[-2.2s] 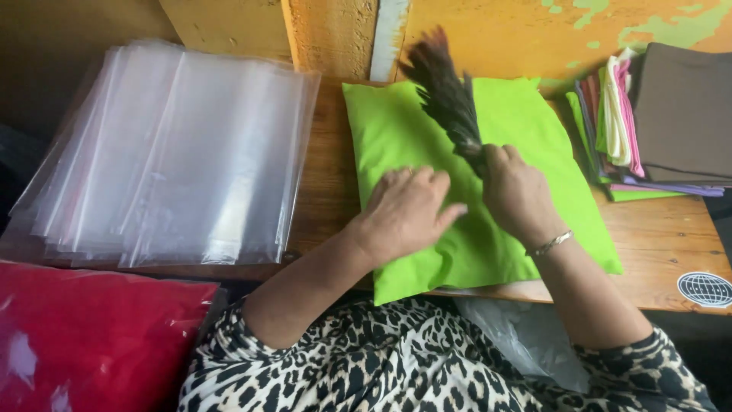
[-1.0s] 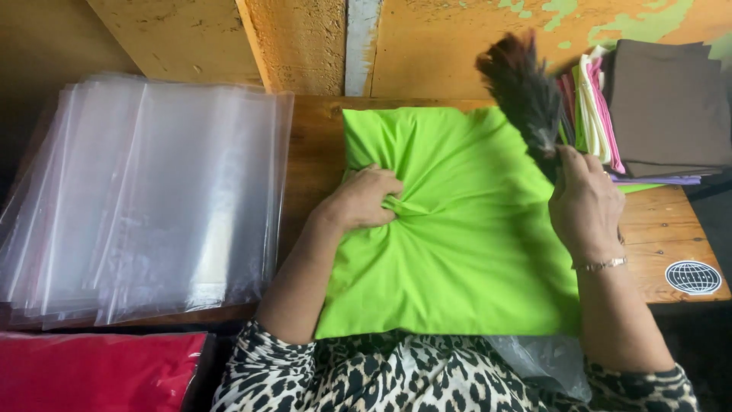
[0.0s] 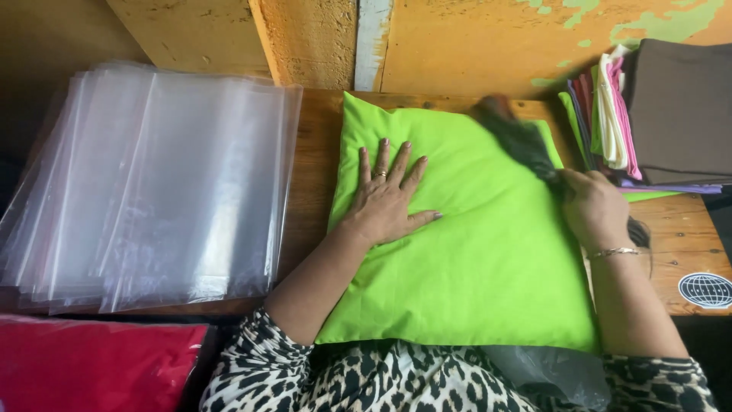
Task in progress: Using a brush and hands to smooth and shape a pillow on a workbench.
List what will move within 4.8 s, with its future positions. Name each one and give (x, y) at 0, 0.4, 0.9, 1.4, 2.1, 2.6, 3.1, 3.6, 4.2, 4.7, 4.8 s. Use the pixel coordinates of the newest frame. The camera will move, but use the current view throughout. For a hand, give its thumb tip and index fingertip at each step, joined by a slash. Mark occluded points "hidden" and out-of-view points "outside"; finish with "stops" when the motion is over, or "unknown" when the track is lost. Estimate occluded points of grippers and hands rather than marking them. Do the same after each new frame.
lime green pillow: (457, 227) (455, 225) (454, 223) (458, 224) (466, 212) (469, 228) (469, 225) (428, 211) stops
dark feather duster brush: (535, 158) (444, 179) (504, 157) (582, 171) (511, 92) (514, 180) (577, 176) (490, 133) (558, 153) (486, 148) (529, 142)
left hand: (440, 213)/(425, 154) (445, 219)/(406, 139) (445, 212)/(420, 156) (434, 194)/(419, 158) (467, 232)/(445, 227) (455, 218)/(434, 173) (406, 184)/(426, 133) (464, 229)/(468, 181) (460, 240)/(458, 196) stops
right hand: (569, 190)/(554, 174) (491, 197)/(479, 184) (540, 193)/(535, 186) (587, 207)/(593, 209) (525, 126)/(537, 127) (548, 219)/(537, 190) (552, 216)/(569, 202) (503, 172)/(514, 143) (574, 181)/(571, 168) (519, 182)/(507, 162) (555, 175)/(541, 154)

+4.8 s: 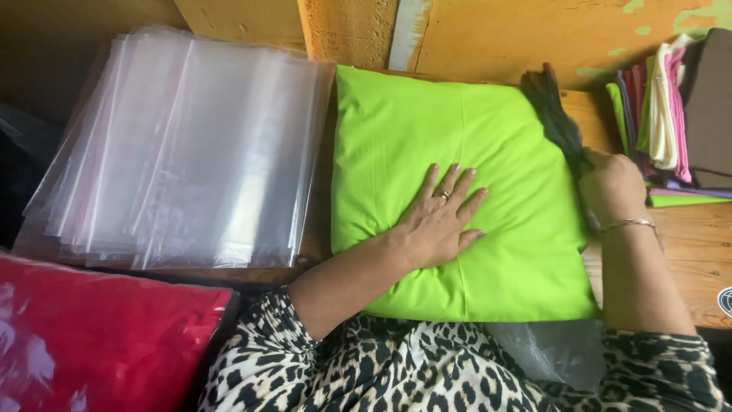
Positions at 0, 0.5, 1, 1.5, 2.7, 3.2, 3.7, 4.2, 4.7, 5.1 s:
lime green pillow: (457, 197) (451, 201) (455, 199) (467, 200) (461, 224) (476, 227) (469, 226) (475, 224) (478, 223) (474, 192)
dark feather duster brush: (566, 137) (512, 162) (553, 206) (579, 126) (491, 157) (606, 154) (562, 147) (474, 162) (591, 195) (578, 130)
left hand: (485, 232)/(487, 188) (483, 234)/(484, 190) (483, 228)/(485, 189) (499, 243)/(470, 200) (484, 216)/(460, 172) (484, 198)/(465, 151) (484, 198)/(455, 143) (479, 202)/(453, 132) (450, 171)/(443, 165) (425, 144)/(434, 145)
right hand: (591, 174)/(577, 151) (549, 199)/(535, 177) (557, 257)/(576, 211) (595, 170)/(597, 148) (536, 197)/(524, 166) (621, 185)/(612, 159) (584, 179)/(574, 158) (509, 193)/(489, 169) (583, 239)/(597, 241) (612, 176)/(604, 149)

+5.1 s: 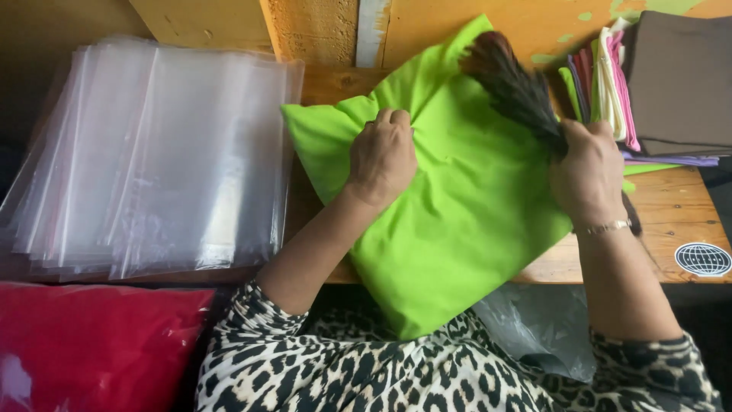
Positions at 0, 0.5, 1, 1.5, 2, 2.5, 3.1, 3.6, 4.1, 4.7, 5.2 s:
lime green pillow: (446, 177) (458, 195) (460, 193) (453, 193) (459, 193) (458, 192) (455, 190) (441, 191) stops
dark feather duster brush: (535, 112) (447, 118) (565, 123) (499, 120) (437, 177) (499, 163) (579, 194) (554, 90) (460, 156) (435, 143) (420, 152)
left hand: (396, 134)/(404, 134) (470, 159)/(435, 121) (457, 179)/(428, 138) (454, 180)/(431, 142) (450, 179)/(432, 153) (455, 181)/(431, 139) (414, 163)/(416, 161) (461, 202)/(441, 198) (443, 156)/(409, 118) (440, 158)/(392, 121) (432, 152)/(386, 103)
right hand: (570, 152)/(560, 128) (466, 143)/(473, 117) (562, 148)/(572, 126) (530, 146)/(515, 127) (484, 195)/(470, 170) (529, 205)/(524, 174) (557, 231)/(581, 212) (564, 122)/(571, 96) (502, 182)/(486, 162) (470, 163)/(458, 145) (450, 178)/(435, 158)

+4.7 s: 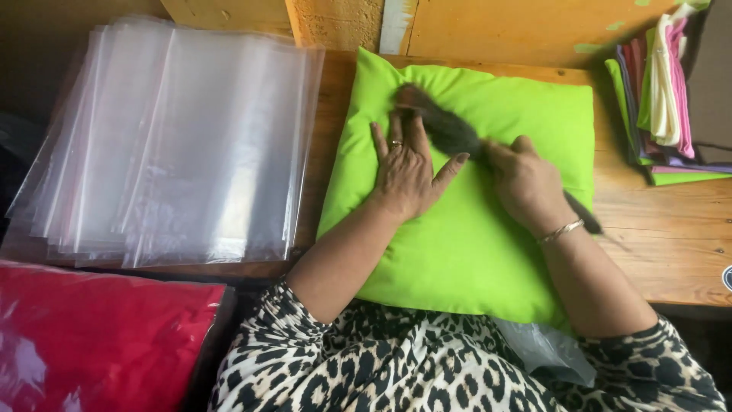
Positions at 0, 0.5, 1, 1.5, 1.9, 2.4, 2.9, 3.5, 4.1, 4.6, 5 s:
dark feather duster brush: (460, 140) (443, 150) (603, 144) (598, 178) (520, 192) (453, 171) (436, 134) (411, 157) (416, 155) (589, 139) (557, 167)
left hand: (465, 160)/(414, 116) (456, 153)/(409, 96) (465, 161)/(432, 112) (453, 154)/(423, 105) (450, 160)/(420, 102) (488, 206)/(496, 169) (486, 200)/(485, 154) (486, 199)/(467, 186) (481, 196)/(477, 162) (478, 192)/(473, 145) (480, 185)/(465, 146)
right hand: (496, 164)/(484, 143) (474, 179)/(459, 157) (608, 182)/(612, 158) (606, 215)/(613, 191) (555, 224)/(547, 202) (503, 169)/(482, 155) (474, 137)/(464, 126) (447, 151)/(432, 143) (457, 153)/(444, 141) (586, 166)/(615, 150) (582, 211)/(583, 175)

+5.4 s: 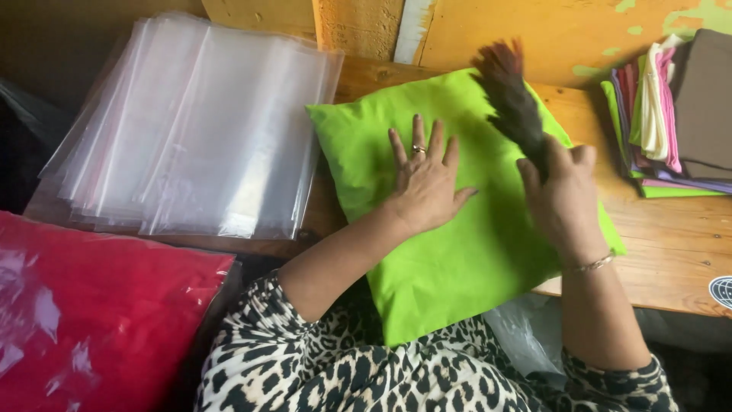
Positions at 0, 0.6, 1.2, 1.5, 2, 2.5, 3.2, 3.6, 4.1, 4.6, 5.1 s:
lime green pillow: (460, 200) (458, 196) (457, 189) (472, 200) (466, 193) (465, 188) (468, 179) (461, 178) (470, 182) (469, 175) (466, 175)
dark feather duster brush: (524, 128) (570, 143) (580, 132) (461, 163) (583, 154) (508, 165) (457, 173) (496, 101) (535, 148) (437, 184) (599, 169)
left hand: (478, 189)/(455, 136) (471, 186)/(452, 139) (468, 192)/(454, 144) (477, 206)/(463, 170) (476, 202)/(487, 142) (472, 178)/(460, 135) (481, 215)/(460, 127) (479, 216)/(464, 128) (476, 178)/(455, 135) (425, 142)/(408, 101) (462, 157)/(443, 117)
right hand: (522, 167)/(541, 140) (588, 178)/(578, 160) (596, 163)/(592, 158) (501, 178)/(496, 167) (570, 176)/(586, 181) (543, 208)/(534, 179) (479, 165)/(466, 160) (513, 112)/(515, 111) (557, 181)/(556, 187) (465, 210)/(467, 197) (600, 199)/(608, 194)

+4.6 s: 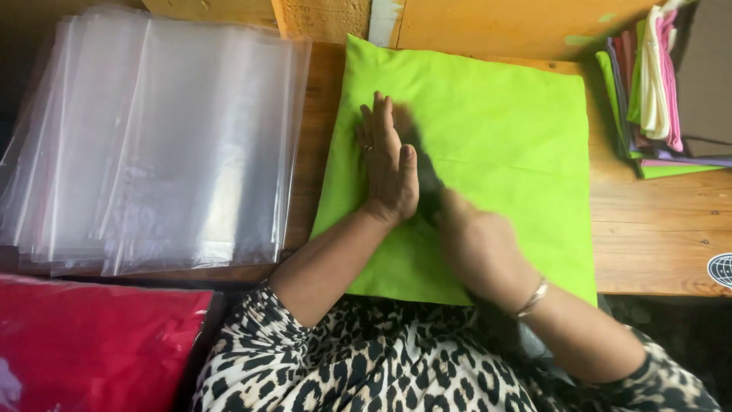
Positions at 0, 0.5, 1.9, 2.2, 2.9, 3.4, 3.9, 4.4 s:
dark feather duster brush: (426, 183) (596, 152) (552, 117) (565, 101) (430, 66) (426, 140) (548, 106) (605, 144)
left hand: (410, 148)/(388, 97) (451, 160)/(427, 110) (458, 170)/(427, 117) (484, 205)/(467, 158) (489, 245)/(495, 197) (494, 248)/(483, 200) (484, 221)/(462, 163) (449, 219)/(443, 165)
right hand: (457, 210)/(459, 195) (597, 184)/(605, 177) (581, 159)/(578, 149) (586, 138)/(588, 122) (464, 72)/(455, 71) (462, 150)/(460, 148) (558, 144)/(575, 150) (616, 186)/(617, 171)

